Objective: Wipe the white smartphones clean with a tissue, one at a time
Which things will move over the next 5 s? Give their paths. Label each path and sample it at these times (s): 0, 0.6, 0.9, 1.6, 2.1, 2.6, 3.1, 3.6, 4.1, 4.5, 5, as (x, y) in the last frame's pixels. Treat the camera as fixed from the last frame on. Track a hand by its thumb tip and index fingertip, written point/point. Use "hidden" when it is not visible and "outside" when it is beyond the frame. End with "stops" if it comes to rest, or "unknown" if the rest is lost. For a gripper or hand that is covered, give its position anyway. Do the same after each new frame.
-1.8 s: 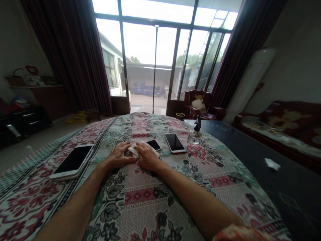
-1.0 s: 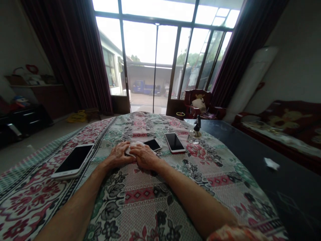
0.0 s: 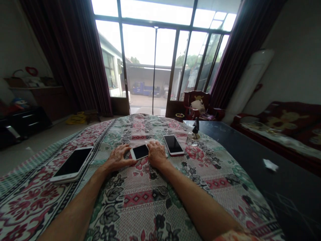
white tissue: (153, 144) (153, 144) (152, 142) (152, 145) (152, 145) (151, 145) (146, 146) (141, 149) (145, 147) (135, 153) (151, 145)
right hand: (149, 149)/(145, 145) (147, 147)/(147, 148) (148, 145)/(148, 145) (150, 145)/(148, 146) (150, 146)/(148, 144) (150, 146)/(147, 145) (144, 150)/(141, 149) (141, 152)/(136, 152) (144, 151)/(140, 149) (138, 154)/(133, 155) (149, 149)/(146, 146)

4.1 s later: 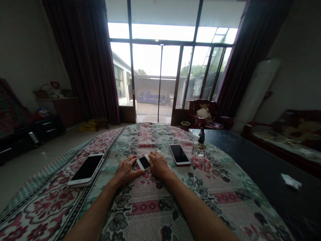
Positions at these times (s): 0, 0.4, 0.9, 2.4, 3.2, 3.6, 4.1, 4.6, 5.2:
white tissue: (151, 156) (142, 162) (157, 154) (140, 160) (153, 153) (142, 159) (157, 153) (151, 155) (141, 160)
right hand: (151, 160)/(147, 158) (145, 163)/(140, 164) (156, 158)/(152, 155) (140, 166)/(135, 169) (152, 158)/(148, 157) (142, 163)/(138, 164) (156, 158)/(152, 154) (151, 160)/(146, 159) (143, 166)/(137, 165)

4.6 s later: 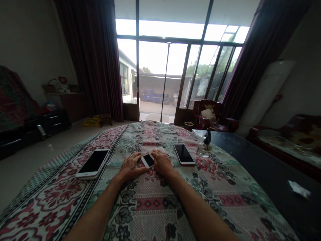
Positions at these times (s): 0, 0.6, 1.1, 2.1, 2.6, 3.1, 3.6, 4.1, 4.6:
white tissue: (155, 153) (146, 157) (167, 151) (159, 152) (156, 151) (163, 151) (154, 155) (157, 153) (152, 155)
right hand: (155, 158)/(150, 157) (147, 164)/(142, 162) (165, 154)/(161, 151) (158, 157)/(154, 153) (155, 156)/(150, 155) (162, 155)/(159, 153) (153, 160)/(149, 158) (155, 157)/(151, 156) (151, 162)/(147, 156)

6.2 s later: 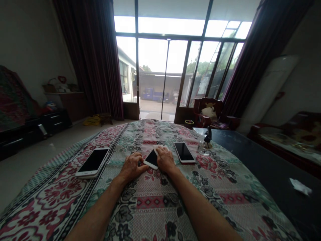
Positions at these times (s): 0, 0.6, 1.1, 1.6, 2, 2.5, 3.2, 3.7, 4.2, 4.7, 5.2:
white tissue: (159, 150) (154, 154) (159, 147) (159, 148) (157, 151) (157, 148) (151, 153) (154, 150) (153, 150) (154, 153) (157, 148)
left hand: (147, 166)/(144, 163) (147, 166)/(149, 157) (149, 165)/(150, 158) (148, 166)/(149, 158) (148, 165)/(149, 158) (148, 165)/(149, 158) (148, 165)/(150, 161) (148, 165)/(150, 161) stops
right hand: (158, 154)/(154, 151) (154, 161)/(148, 157) (160, 151)/(156, 147) (160, 153)/(155, 149) (157, 156)/(152, 154) (157, 152)/(152, 150) (152, 157)/(147, 157) (154, 155)/(150, 155) (154, 154)/(149, 154) (154, 158)/(149, 157) (158, 151)/(153, 150)

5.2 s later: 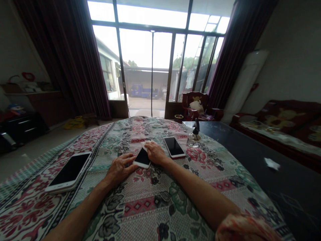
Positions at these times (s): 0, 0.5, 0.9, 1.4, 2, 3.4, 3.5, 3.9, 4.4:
white tissue: (146, 145) (138, 155) (148, 145) (140, 154) (153, 143) (151, 144) (150, 146) (142, 151) (140, 149)
left hand: (137, 165)/(137, 158) (137, 165)/(140, 160) (137, 165)/(138, 158) (137, 165)/(139, 159) (137, 165)/(138, 159) (137, 165)/(134, 154) (138, 166)/(134, 154) (137, 166)/(135, 155) (137, 166)/(131, 156)
right hand: (147, 149)/(142, 148) (138, 163)/(134, 160) (149, 149)/(144, 149) (141, 162)/(136, 158) (153, 147)/(149, 145) (152, 151)/(150, 148) (150, 152)/(148, 149) (144, 154)/(139, 152) (141, 153)/(137, 154)

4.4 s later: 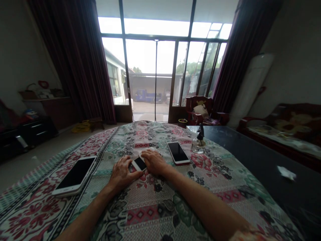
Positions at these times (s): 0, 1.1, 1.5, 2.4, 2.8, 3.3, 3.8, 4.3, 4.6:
white tissue: (143, 155) (145, 155) (153, 151) (143, 156) (153, 150) (142, 156) (137, 160) (135, 162) (135, 163)
right hand: (144, 158)/(140, 160) (144, 160)/(140, 160) (152, 157)/(149, 153) (145, 161)/(138, 162) (153, 154)/(148, 154) (142, 162)/(136, 160) (139, 165)/(133, 163) (137, 169)/(130, 168) (135, 171)/(130, 170)

